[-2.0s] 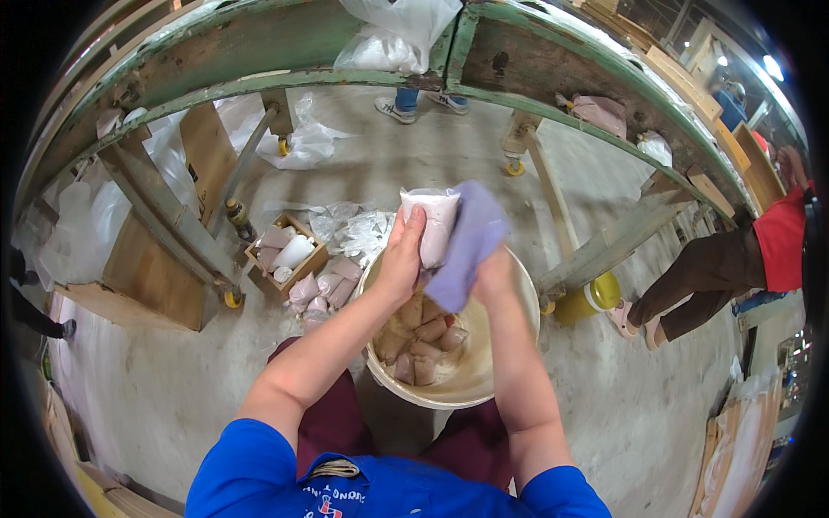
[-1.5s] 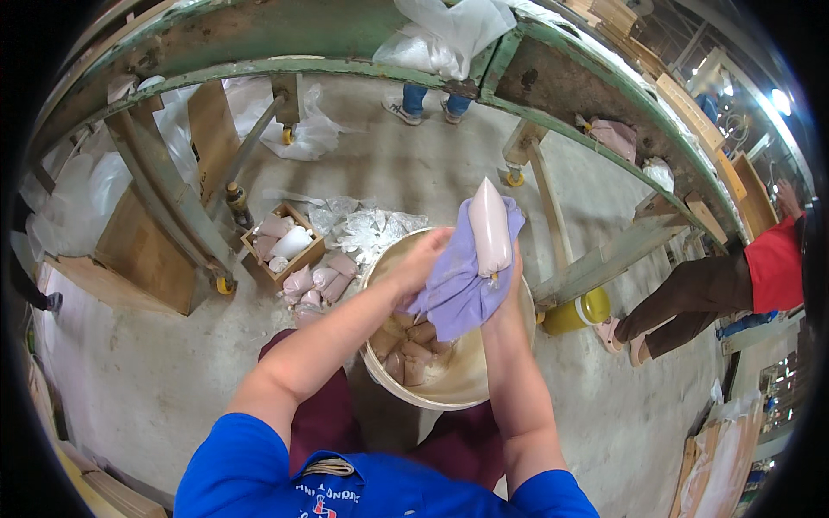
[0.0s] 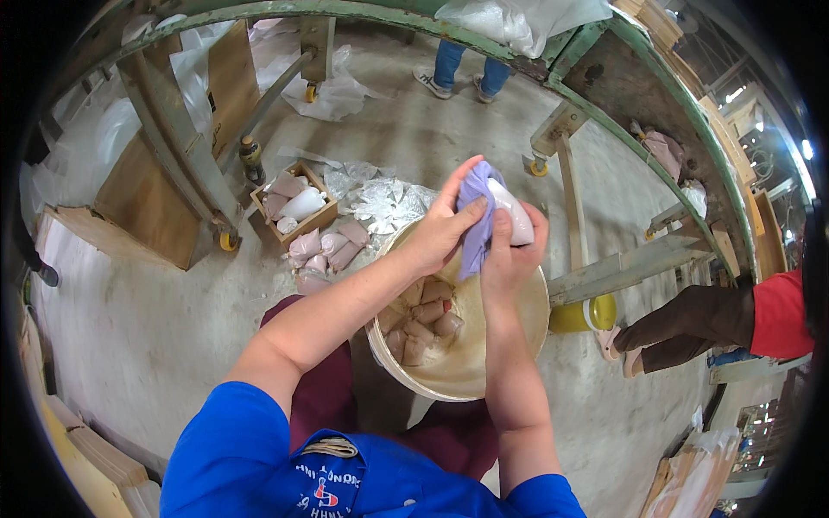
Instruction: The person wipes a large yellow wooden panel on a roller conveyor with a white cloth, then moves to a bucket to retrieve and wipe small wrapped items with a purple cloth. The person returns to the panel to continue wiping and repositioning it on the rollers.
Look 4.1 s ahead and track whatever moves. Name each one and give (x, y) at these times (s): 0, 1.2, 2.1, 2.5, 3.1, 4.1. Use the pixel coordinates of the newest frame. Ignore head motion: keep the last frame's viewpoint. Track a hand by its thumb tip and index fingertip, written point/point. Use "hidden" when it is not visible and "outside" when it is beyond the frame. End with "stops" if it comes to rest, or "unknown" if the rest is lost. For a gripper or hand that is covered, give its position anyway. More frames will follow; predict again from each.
purple cloth: (475, 214) (470, 249) (303, 267) (316, 244) (308, 216) (286, 222)
small pale pink wrapped packet: (510, 215) (514, 231) (319, 241) (330, 227) (338, 223) (338, 223)
white plastic bucket: (456, 311) (456, 311) (456, 311) (456, 311) (456, 311) (531, 274)
left hand: (480, 195)/(484, 172) (504, 239)/(499, 202) (312, 242)/(312, 239) (316, 234)/(319, 218) (299, 164)/(313, 194) (251, 194)/(272, 191)
right hand: (496, 213)/(515, 204) (527, 198)/(511, 199) (547, 201)/(526, 208) (511, 205)/(506, 212) (551, 200)/(541, 204) (579, 332)/(586, 328)

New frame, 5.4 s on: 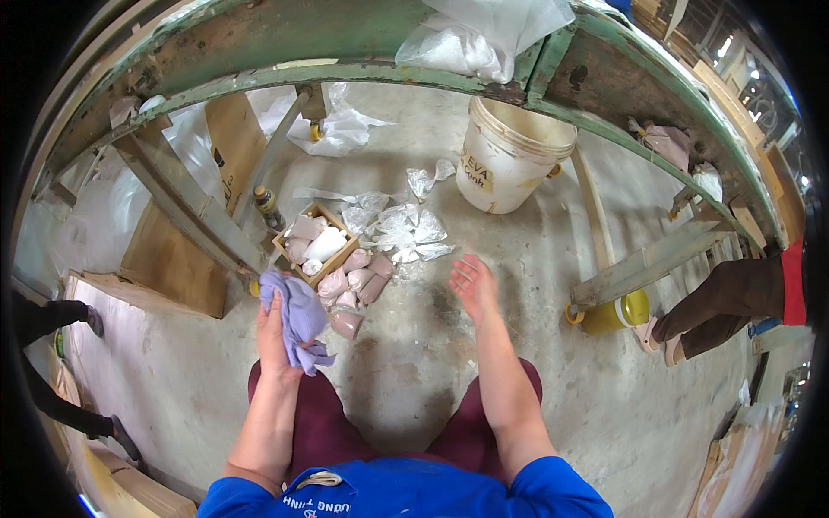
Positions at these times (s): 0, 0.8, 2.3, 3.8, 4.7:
purple cloth: (298, 317) (245, 397) (547, 275) (573, 257) (573, 257)
white plastic bucket: (512, 153) (519, 152) (510, 232) stops
left hand: (275, 290)/(287, 280) (209, 364)/(222, 353) (445, 396)/(445, 375) unknown
right hand: (474, 254)/(464, 256) (566, 158)/(545, 158) (549, 244)/(556, 207) outside (36, 281)/(42, 304)

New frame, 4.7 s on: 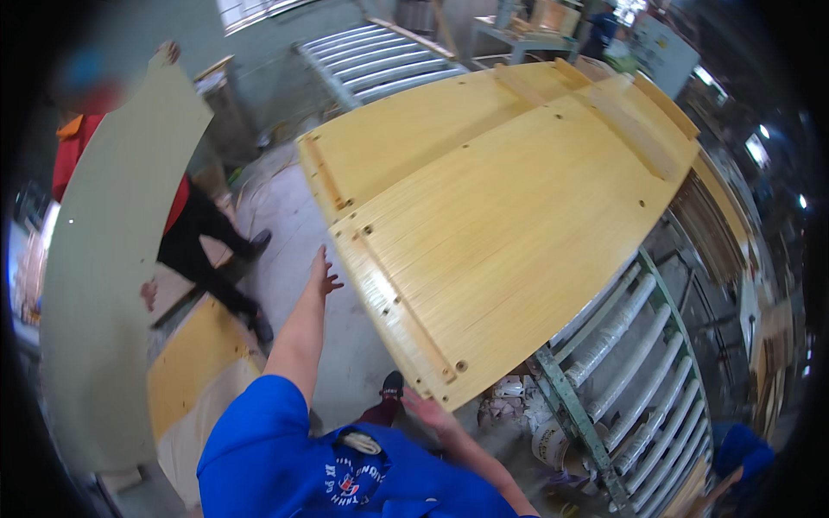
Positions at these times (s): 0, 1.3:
large yellow wooden panel: (512, 233) (589, 343)
right hand: (435, 380)/(416, 376) (544, 464)/(535, 455)

